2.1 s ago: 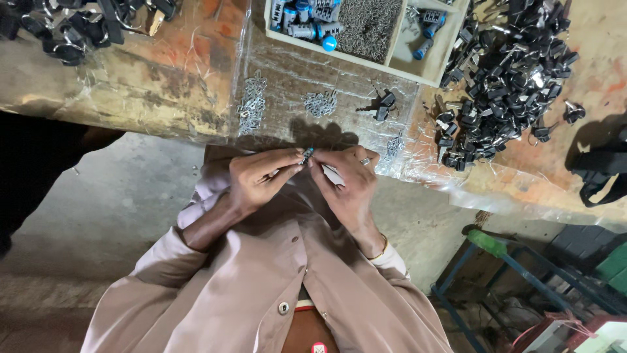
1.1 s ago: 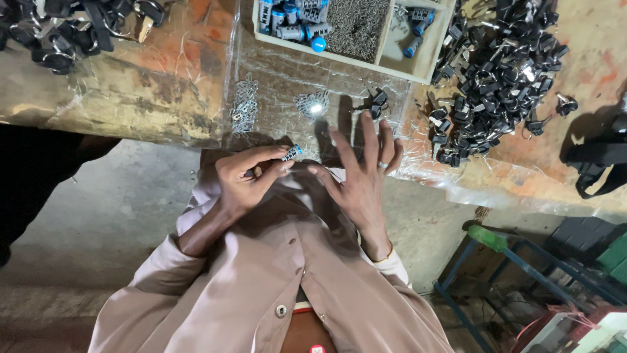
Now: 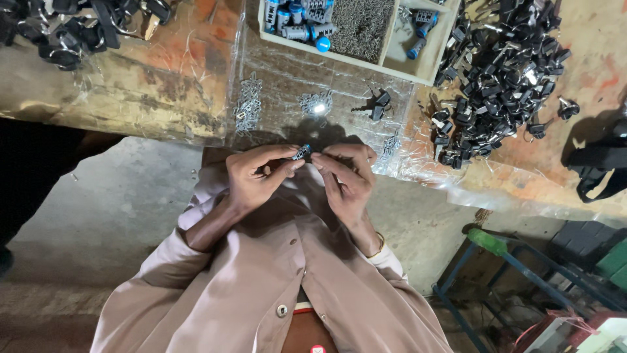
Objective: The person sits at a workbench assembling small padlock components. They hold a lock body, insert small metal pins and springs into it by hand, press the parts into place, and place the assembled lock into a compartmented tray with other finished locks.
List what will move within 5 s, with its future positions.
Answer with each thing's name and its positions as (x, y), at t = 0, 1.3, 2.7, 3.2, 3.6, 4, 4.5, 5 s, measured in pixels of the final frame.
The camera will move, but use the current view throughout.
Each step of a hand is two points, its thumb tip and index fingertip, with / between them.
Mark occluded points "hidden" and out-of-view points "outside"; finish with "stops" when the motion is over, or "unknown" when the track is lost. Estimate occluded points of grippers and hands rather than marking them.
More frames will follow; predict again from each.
grey lock cylinder with blue cap: (302, 152) (310, 159) (312, 155) (308, 157) (305, 154) (309, 151) (302, 150) (250, 139)
left hand: (295, 163)/(293, 149) (300, 169)/(301, 157) (299, 165)/(301, 151) (300, 166)/(298, 153) (297, 164)/(296, 151) (299, 162)/(299, 148) (291, 160)/(291, 148) (246, 153)/(238, 141)
right hand: (315, 163)/(320, 155) (315, 171)/(329, 154) (317, 164)/(330, 149) (363, 169)/(379, 159) (353, 180)/(356, 178) (319, 164)/(327, 159) (305, 164)/(307, 153) (273, 156)/(287, 126)

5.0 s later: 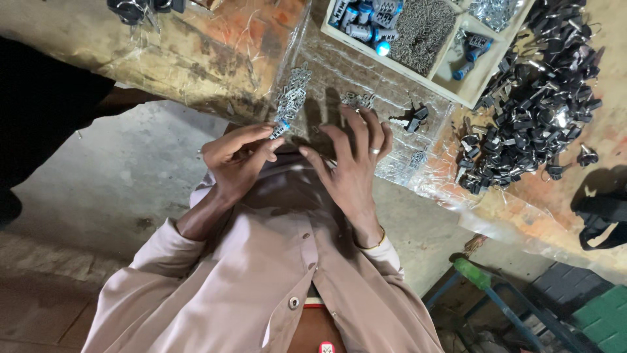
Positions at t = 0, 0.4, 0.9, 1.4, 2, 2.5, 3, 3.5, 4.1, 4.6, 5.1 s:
grey lock cylinder with blue cap: (279, 129) (305, 142) (316, 142) (318, 143) (281, 130) (322, 144) (326, 144) (329, 150) (334, 157) (343, 165) hidden
bunch of black-headed keys: (414, 118) (414, 118) (414, 118) (414, 118) (414, 118) (414, 118) (414, 118) (414, 118) (391, 170) (380, 171) hidden
left hand: (272, 143)/(268, 129) (297, 153)/(295, 140) (308, 153)/(306, 138) (303, 154)/(309, 142) (278, 142)/(270, 129) (315, 153)/(316, 140) (311, 154)/(318, 144) (323, 171)/(334, 164) (325, 156)/(335, 148) (336, 166)/(334, 151) (340, 156)/(342, 144)
right hand: (300, 150)/(321, 123) (322, 162)/(326, 152) (323, 154)/(326, 142) (319, 158)/(330, 143) (307, 152)/(316, 147) (347, 151)/(352, 141) (326, 157)/(339, 138) (331, 176)/(343, 162) (390, 167)/(397, 157) (366, 177)/(362, 165) outside

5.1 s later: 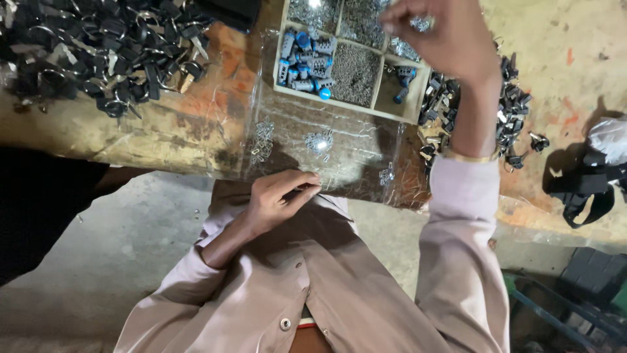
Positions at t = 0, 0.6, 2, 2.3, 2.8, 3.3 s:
bunch of black-headed keys: hidden (439, 165) (381, 142) (371, 134) (375, 138) (375, 138)
left hand: (316, 189)/(314, 178) (340, 156)/(344, 140) (346, 80)/(345, 65) (346, 75)/(349, 58) (348, 83)/(351, 65) (348, 86)/(350, 69)
right hand: (405, 25)/(404, 20) (442, 159)/(446, 149) (378, 144)/(394, 145) (370, 142)/(371, 131) (363, 97)/(367, 90) (370, 80)/(367, 76)

